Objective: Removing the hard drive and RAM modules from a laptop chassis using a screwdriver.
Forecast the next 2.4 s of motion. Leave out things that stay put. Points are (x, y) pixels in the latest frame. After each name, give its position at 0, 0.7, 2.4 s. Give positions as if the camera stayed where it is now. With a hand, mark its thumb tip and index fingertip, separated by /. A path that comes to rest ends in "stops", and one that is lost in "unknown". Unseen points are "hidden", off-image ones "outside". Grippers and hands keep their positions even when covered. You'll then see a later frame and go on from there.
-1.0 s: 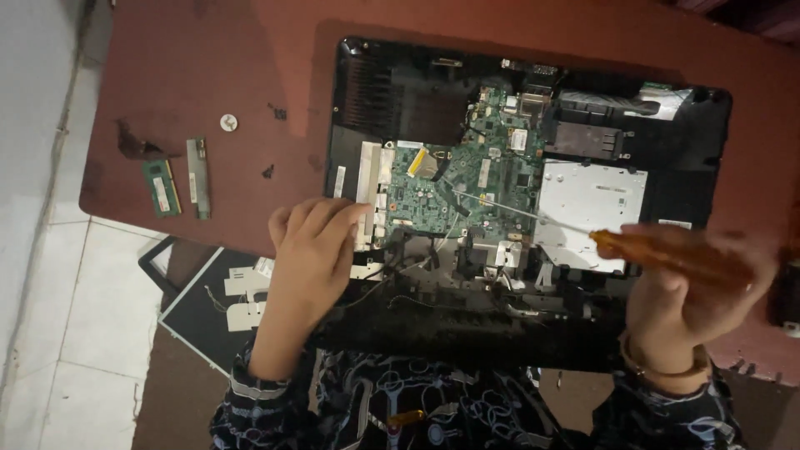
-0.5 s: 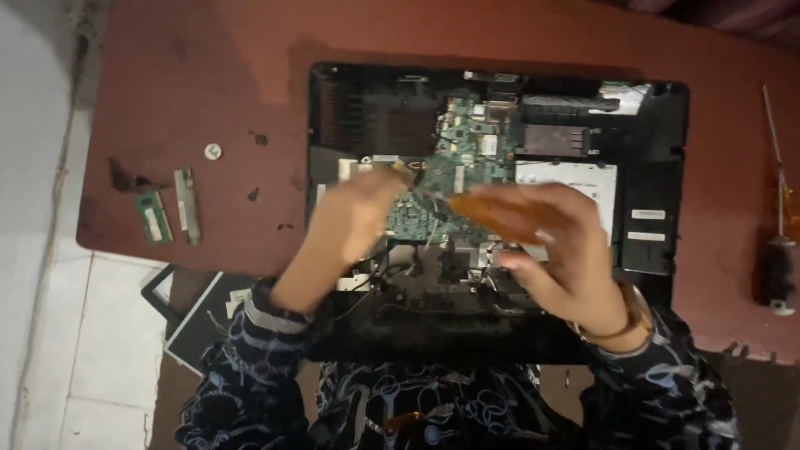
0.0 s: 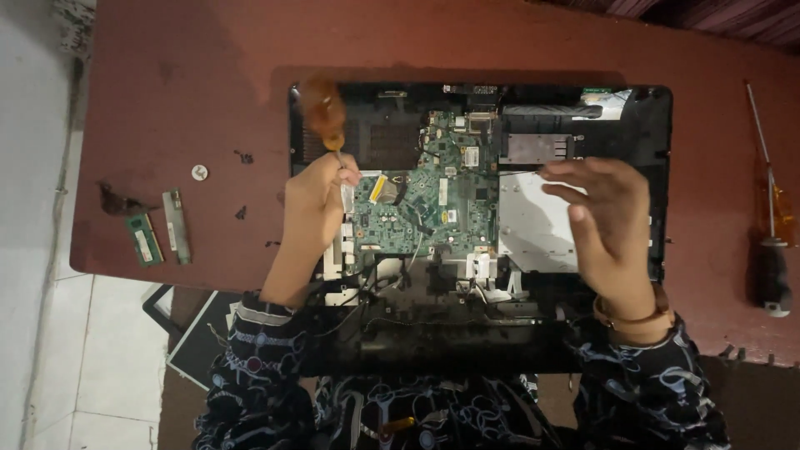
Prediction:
orange-handled screwdriver: (329, 127) (317, 122) (316, 200)
left hand: (330, 183)/(355, 182) (332, 171)/(349, 178) (301, 164)/(300, 200)
right hand: (575, 208)/(586, 165) (604, 197)/(613, 165) (487, 220)/(483, 182)

